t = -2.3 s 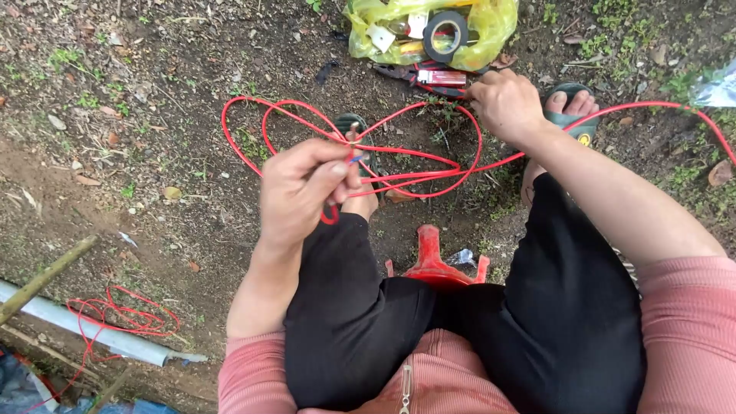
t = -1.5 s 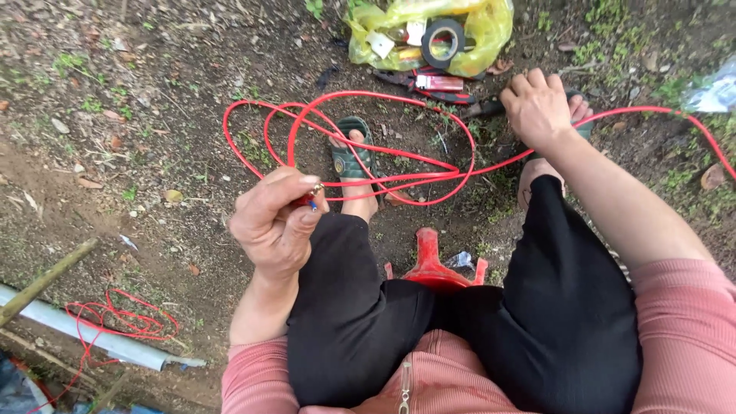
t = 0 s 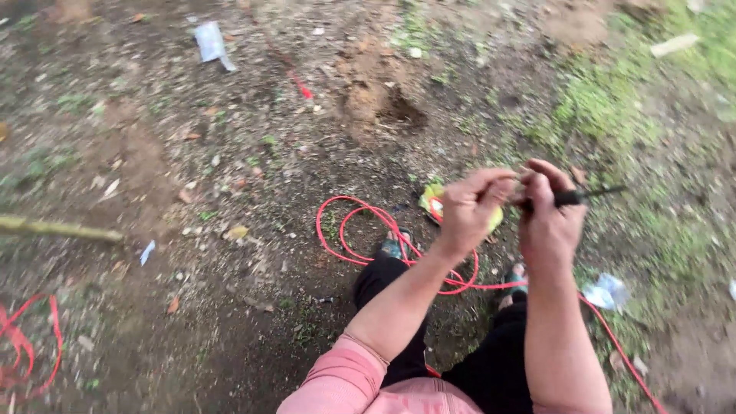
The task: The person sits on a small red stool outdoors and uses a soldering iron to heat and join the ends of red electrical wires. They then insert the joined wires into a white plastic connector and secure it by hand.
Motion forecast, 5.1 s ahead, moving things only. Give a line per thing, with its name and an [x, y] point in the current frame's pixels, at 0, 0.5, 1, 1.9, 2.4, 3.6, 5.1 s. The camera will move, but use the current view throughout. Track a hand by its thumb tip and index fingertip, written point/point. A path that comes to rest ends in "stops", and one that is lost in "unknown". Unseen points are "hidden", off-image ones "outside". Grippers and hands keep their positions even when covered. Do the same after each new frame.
long red electrical cable: [397, 230] [386, 232] [385, 235] [455, 254] [454, 252] [452, 250] [436, 269]
black-handled screwdriver: [569, 198] [577, 203] [578, 220] [535, 201] [519, 218] [513, 217] [503, 212]
left hand: [511, 186]/[514, 175] [520, 207]/[524, 191] [528, 230]/[528, 200] [462, 196]/[461, 203] [460, 194]/[460, 199] [459, 196]/[456, 198] [452, 185]/[453, 188]
right hand: [535, 177]/[532, 165] [541, 182]/[546, 176] [547, 200]/[551, 197] [521, 216]/[536, 194] [517, 224]/[525, 201] [520, 222]/[531, 210] [508, 224]/[514, 208]

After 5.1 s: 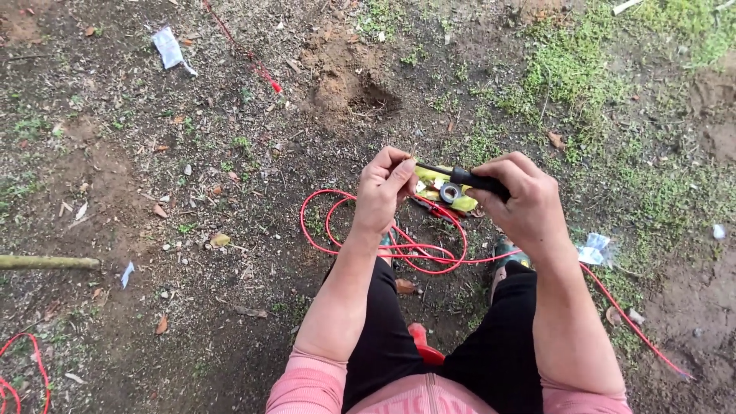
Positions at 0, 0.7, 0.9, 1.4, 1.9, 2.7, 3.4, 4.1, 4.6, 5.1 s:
long red electrical cable: [412, 246] [395, 248] [389, 246] [383, 246] [384, 245] [400, 228] [389, 239] [356, 232] stops
black-handled screwdriver: [466, 177] [456, 179] [458, 182] [461, 187] [457, 192] [448, 200] [442, 194] [469, 197] [472, 196] [475, 195]
left hand: [412, 160]/[414, 163] [403, 155]/[411, 160] [409, 160]/[408, 172] [411, 166]/[412, 175] [408, 169]/[410, 177] [408, 170]/[408, 181] [398, 169]/[408, 179] [422, 175]/[432, 175] [437, 172]/[448, 170] [435, 171]/[446, 174]
right hand: [473, 189]/[475, 171] [460, 189]/[457, 172] [463, 189]/[464, 178] [460, 195]/[463, 184] [458, 197]/[459, 187] [445, 206]/[450, 188] [444, 206]/[447, 186] [472, 209]/[471, 228] unknown

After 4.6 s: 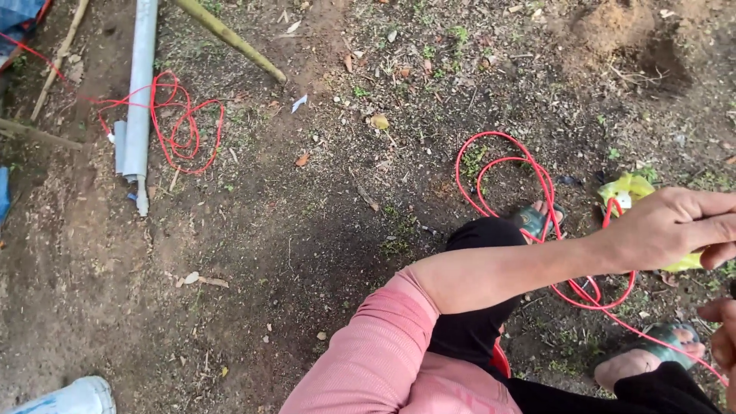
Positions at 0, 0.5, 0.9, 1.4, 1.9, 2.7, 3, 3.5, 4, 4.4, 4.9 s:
long red electrical cable: [549, 213] [560, 219] [596, 271] [634, 283] [632, 285] [604, 262] [622, 242] [636, 273] [648, 227] [634, 214] [653, 215]
black-handled screwdriver: outside outside outside outside outside outside [604, 267] outside outside [669, 299] [713, 260]
left hand: outside outside outside outside outside [669, 165]/[671, 154] [655, 158]/[653, 154] [600, 132]/[597, 129] [637, 155]/[642, 150] [644, 168]/[650, 168] [694, 199]/[692, 196]

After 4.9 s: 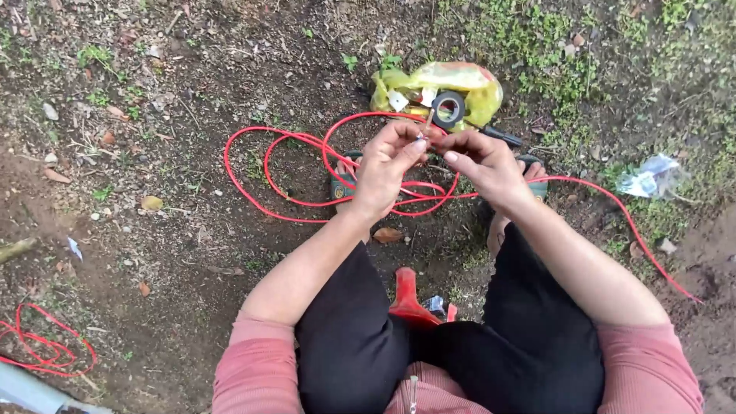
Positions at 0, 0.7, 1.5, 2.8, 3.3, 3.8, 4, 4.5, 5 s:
long red electrical cable: [408, 187] [358, 185] [396, 185] [407, 187] [401, 184] [370, 175] [369, 177] [369, 172] [364, 171]
small brass plug pin: hidden hidden hidden hidden hidden [462, 167] [460, 168] [454, 164] [442, 160]
left hand: [426, 140]/[424, 134] [444, 213]/[436, 207] [427, 215]/[413, 218] [407, 113]/[408, 107] [414, 118]/[414, 119] [460, 165]/[471, 158] [462, 172]/[472, 165] [455, 167]/[466, 160] [439, 158]/[450, 152]
right hand: [444, 154]/[439, 140] [438, 207]/[431, 215] [434, 221]/[432, 231] [474, 209]/[460, 208] [493, 189]/[486, 189] [470, 180]/[473, 166] [463, 179]/[468, 172] [460, 180]/[464, 177] [487, 173]/[468, 165]

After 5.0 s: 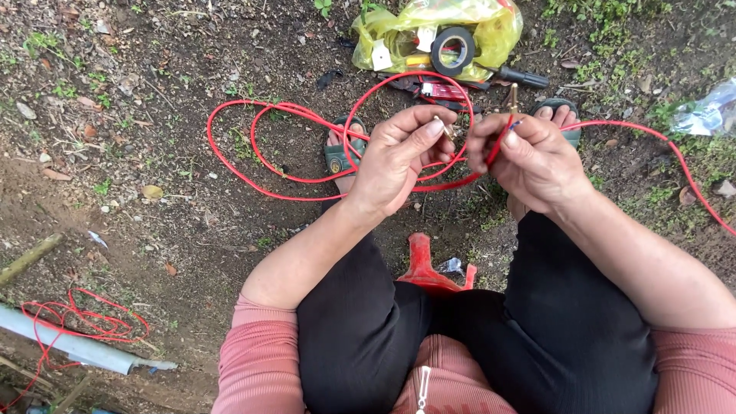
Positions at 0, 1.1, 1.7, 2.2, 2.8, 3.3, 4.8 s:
small brass plug pin: [445, 128] [442, 130] [439, 129] [443, 133] [443, 136] [446, 142] [457, 156]
left hand: [440, 126]/[455, 115] [437, 131]/[451, 117] [436, 133]/[446, 121] [444, 136]/[447, 124] [447, 140]/[450, 127] [454, 148]/[460, 135] [457, 157]/[469, 156]
right hand: [504, 137]/[479, 128] [472, 144]/[481, 144] [471, 140]/[478, 141] [471, 139]/[478, 139] [469, 140]/[478, 140] [471, 141]/[477, 140] [476, 153]/[478, 149]

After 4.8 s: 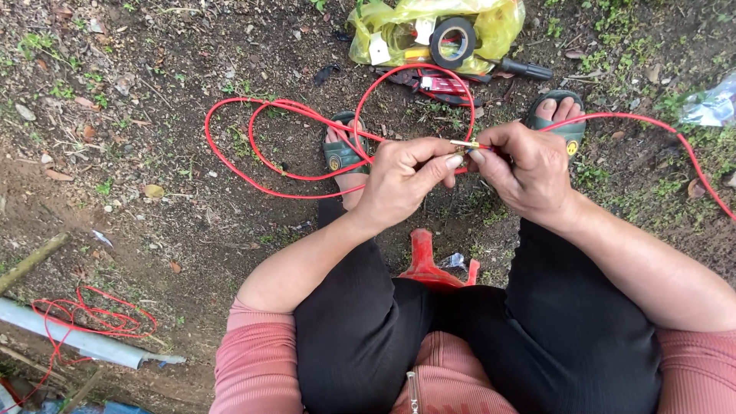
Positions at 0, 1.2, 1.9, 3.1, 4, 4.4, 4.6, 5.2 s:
long red electrical cable: [359, 140] [351, 141] [350, 137] [349, 147] [351, 143] [349, 142] [346, 138] [343, 133]
small brass plug pin: [457, 155] [448, 144] [455, 151] [473, 116] [464, 132] [461, 127] [457, 123] [449, 129]
left hand: [456, 156]/[469, 155] [452, 145]/[460, 140] [456, 150]/[460, 149] [451, 138]/[452, 130] [458, 143]/[459, 127] [454, 138]/[458, 141] [436, 128]/[443, 130] [425, 123]/[429, 120]
right hand: [476, 150]/[478, 146] [465, 144]/[463, 143] [466, 147]/[466, 152] [492, 119]/[503, 98] [472, 119]/[464, 125] [466, 129]/[460, 124] [467, 131]/[465, 135] [486, 99]/[476, 98]

